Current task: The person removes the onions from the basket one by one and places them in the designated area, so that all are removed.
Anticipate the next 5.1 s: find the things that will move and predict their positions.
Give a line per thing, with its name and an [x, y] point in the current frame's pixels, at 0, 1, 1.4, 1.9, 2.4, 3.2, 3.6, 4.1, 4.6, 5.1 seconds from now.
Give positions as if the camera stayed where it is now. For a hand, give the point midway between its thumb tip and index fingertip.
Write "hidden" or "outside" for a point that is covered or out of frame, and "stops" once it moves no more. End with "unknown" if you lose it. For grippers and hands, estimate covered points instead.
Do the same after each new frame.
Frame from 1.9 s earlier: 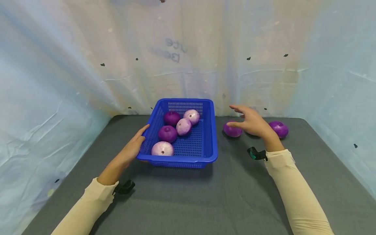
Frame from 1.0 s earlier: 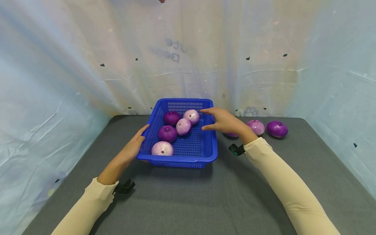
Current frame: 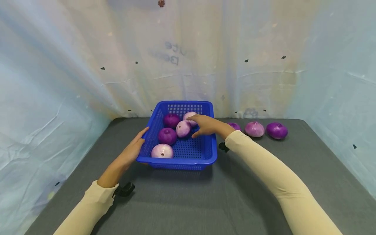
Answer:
purple onion with pale underside: [183, 129] [185, 134] [186, 137] [184, 145] [189, 147] [187, 149] [187, 146] [185, 143] [186, 139] [192, 138]
right hand: [187, 128] [185, 132] [185, 135] [184, 145] [185, 148] [184, 150] [183, 148] [181, 145] [182, 139] [188, 139]

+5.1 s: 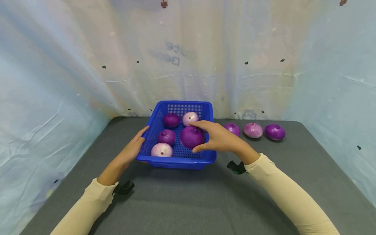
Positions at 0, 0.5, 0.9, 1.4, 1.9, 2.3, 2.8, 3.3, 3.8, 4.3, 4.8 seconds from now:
purple onion with pale underside: [192, 137] [203, 138] [210, 139] [216, 134] [227, 131] [239, 127] [238, 133] [235, 144] [234, 149] stops
right hand: [188, 137] [200, 138] [206, 139] [213, 135] [224, 131] [235, 127] [235, 133] [232, 144] stops

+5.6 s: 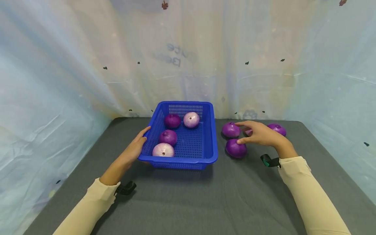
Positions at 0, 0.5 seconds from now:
right hand: [233, 133] [203, 119]

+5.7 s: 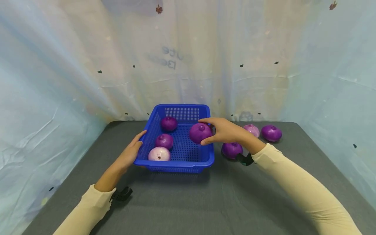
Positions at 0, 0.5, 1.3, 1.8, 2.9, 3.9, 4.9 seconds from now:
purple onion with pale underside: hidden [213, 136] [221, 136] [238, 138] [256, 140] [257, 148] [257, 148]

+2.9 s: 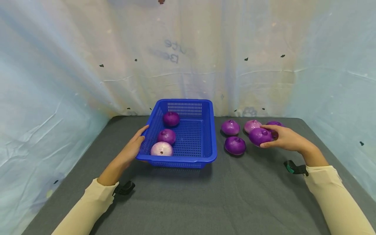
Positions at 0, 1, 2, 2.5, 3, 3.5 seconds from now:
purple onion with pale underside: [260, 136] [261, 145] stops
right hand: [259, 136] [259, 143] [260, 143] [260, 144] [260, 140] [239, 130]

